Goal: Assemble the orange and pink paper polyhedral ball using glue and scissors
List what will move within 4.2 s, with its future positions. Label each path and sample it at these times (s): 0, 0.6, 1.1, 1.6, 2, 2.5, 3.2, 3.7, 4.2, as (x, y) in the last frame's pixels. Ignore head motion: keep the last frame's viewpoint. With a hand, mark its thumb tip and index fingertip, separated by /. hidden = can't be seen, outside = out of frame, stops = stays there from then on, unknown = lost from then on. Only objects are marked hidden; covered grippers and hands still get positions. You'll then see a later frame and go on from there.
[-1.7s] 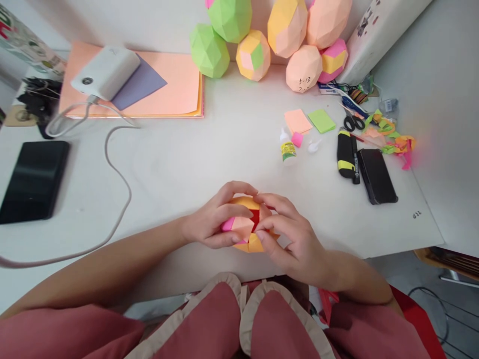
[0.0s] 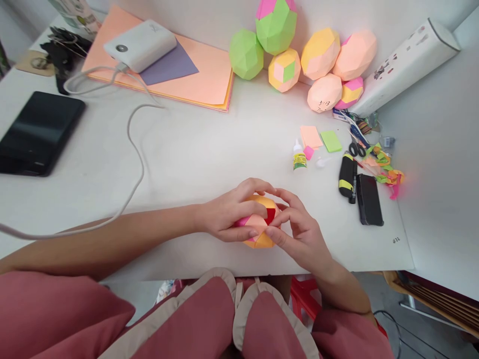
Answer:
unfinished orange and pink paper ball: (258, 222) (260, 221) (262, 218) (263, 217) (263, 218) (263, 218) (266, 208) stops
left hand: (257, 234)/(269, 221) (255, 231)/(268, 215) (258, 252)/(283, 206) (267, 245)/(287, 211) (266, 240)/(287, 211) (264, 240)/(288, 209) (267, 239)/(280, 187) (269, 243)/(286, 191) (270, 243)/(287, 193)
right hand: (266, 228)/(272, 234) (280, 230)/(280, 215) (272, 225)/(275, 233) (270, 220)/(274, 227) (272, 218)/(272, 225) (270, 216)/(264, 220) (270, 216)/(270, 210) (268, 215)/(262, 210) (267, 216)/(267, 218)

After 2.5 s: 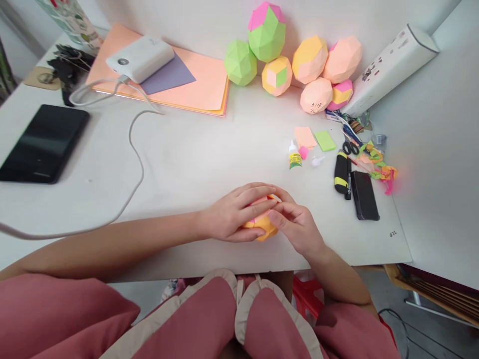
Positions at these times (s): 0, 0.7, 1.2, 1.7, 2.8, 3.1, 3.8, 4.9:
unfinished orange and pink paper ball: (260, 214) (263, 205) stops
left hand: (263, 235)/(284, 205) (265, 235)/(275, 184) (267, 237)/(281, 187) (268, 237)/(282, 189) (270, 241)/(283, 196) (271, 243)/(282, 197) (272, 239)/(282, 193) (270, 238)/(280, 197)
right hand: (267, 212)/(262, 217) (267, 212)/(267, 207) (265, 211)/(260, 207) (264, 212)/(264, 214) (260, 216)/(257, 212) (261, 215)/(260, 217) (260, 215)/(263, 201) (260, 214)/(257, 211)

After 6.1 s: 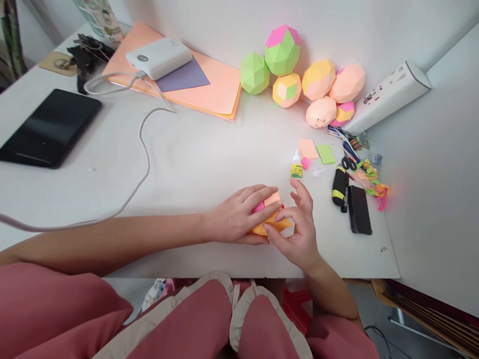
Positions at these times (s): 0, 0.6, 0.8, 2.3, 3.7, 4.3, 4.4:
left hand: (272, 243)/(283, 207) (269, 244)/(283, 197) (270, 242)/(285, 197) (267, 248)/(280, 195) (261, 216)/(279, 187) (264, 225)/(282, 193) (264, 225)/(282, 194)
right hand: (267, 223)/(275, 223) (280, 214)/(279, 211) (276, 217)/(276, 221) (273, 211)/(274, 221) (275, 210)/(272, 217) (270, 215)/(271, 226) (268, 217)/(270, 226)

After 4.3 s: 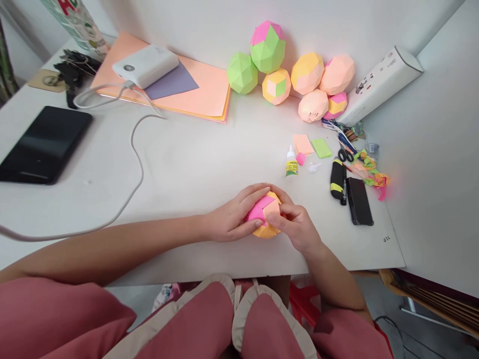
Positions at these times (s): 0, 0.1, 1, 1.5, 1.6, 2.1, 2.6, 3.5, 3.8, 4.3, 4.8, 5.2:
unfinished orange and pink paper ball: (264, 214) (265, 214) (265, 215) (264, 215) (266, 211) (265, 206) (263, 203) (263, 218) (261, 222) (261, 228) stops
left hand: (261, 223)/(276, 190) (261, 224)/(276, 191) (264, 243)/(278, 195) (266, 239)/(277, 194) (266, 237)/(276, 192) (266, 234)/(274, 192) (261, 226)/(271, 185) (263, 225)/(267, 210) (261, 220)/(260, 222) (260, 220)/(254, 233) (262, 223)/(255, 233) (266, 225)/(253, 234)
right hand: (266, 213)/(268, 224) (264, 215)/(267, 224) (263, 221)/(268, 228) (269, 212)/(266, 223) (276, 205)/(266, 216) (278, 203)/(273, 210) (281, 200)/(280, 196) (287, 198)/(276, 196) (276, 205)/(268, 203) (273, 211)/(262, 208) (270, 214)/(257, 209) (272, 215)/(258, 208)

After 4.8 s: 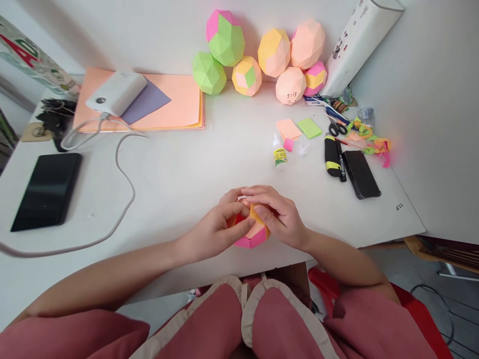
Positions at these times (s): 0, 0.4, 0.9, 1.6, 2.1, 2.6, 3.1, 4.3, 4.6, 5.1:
unfinished orange and pink paper ball: (249, 223) (250, 224) (249, 200) (253, 199) (252, 202) (254, 203) (255, 206) (255, 210) (253, 208) (249, 205)
small glue bottle with yellow-green label: (279, 153) (279, 153) (279, 153) (279, 153) (279, 153) (279, 153) (279, 153) (311, 146) (317, 143) (246, 168)
left hand: (253, 217)/(249, 229) (257, 219)/(247, 231) (246, 192)/(240, 212) (252, 210)/(250, 197) (253, 214)/(248, 204) (252, 216)/(246, 214) (257, 224)/(251, 221) (257, 216)/(254, 216) (257, 211)/(255, 215) (252, 206)/(250, 212)
right hand: (257, 207)/(243, 205) (257, 208)/(244, 204) (249, 226)/(256, 170) (267, 202)/(250, 192) (266, 205)/(248, 194) (265, 206)/(250, 202) (261, 208)/(255, 206) (315, 146)/(314, 135) unknown

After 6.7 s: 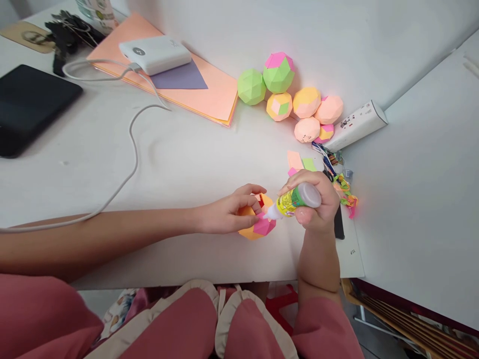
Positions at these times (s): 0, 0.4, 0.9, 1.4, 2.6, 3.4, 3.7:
unfinished orange and pink paper ball: (257, 216) (257, 216) (257, 216) (258, 217) (267, 223) (271, 228) (269, 230)
small glue bottle with yellow-green label: (290, 201) (291, 200) (290, 197) (292, 194) (296, 185) (292, 188) (292, 188)
left hand: (262, 221)/(253, 222) (261, 220)/(253, 223) (262, 222)/(254, 222) (263, 223)/(255, 223) (260, 231)/(255, 222) (262, 241)/(269, 207) (263, 241)/(272, 209)
right hand: (296, 222)/(288, 192) (295, 217)/(287, 189) (299, 210)/(289, 183) (304, 205)/(291, 181) (292, 191)/(302, 197) (280, 221)/(278, 202) (280, 234)/(280, 210)

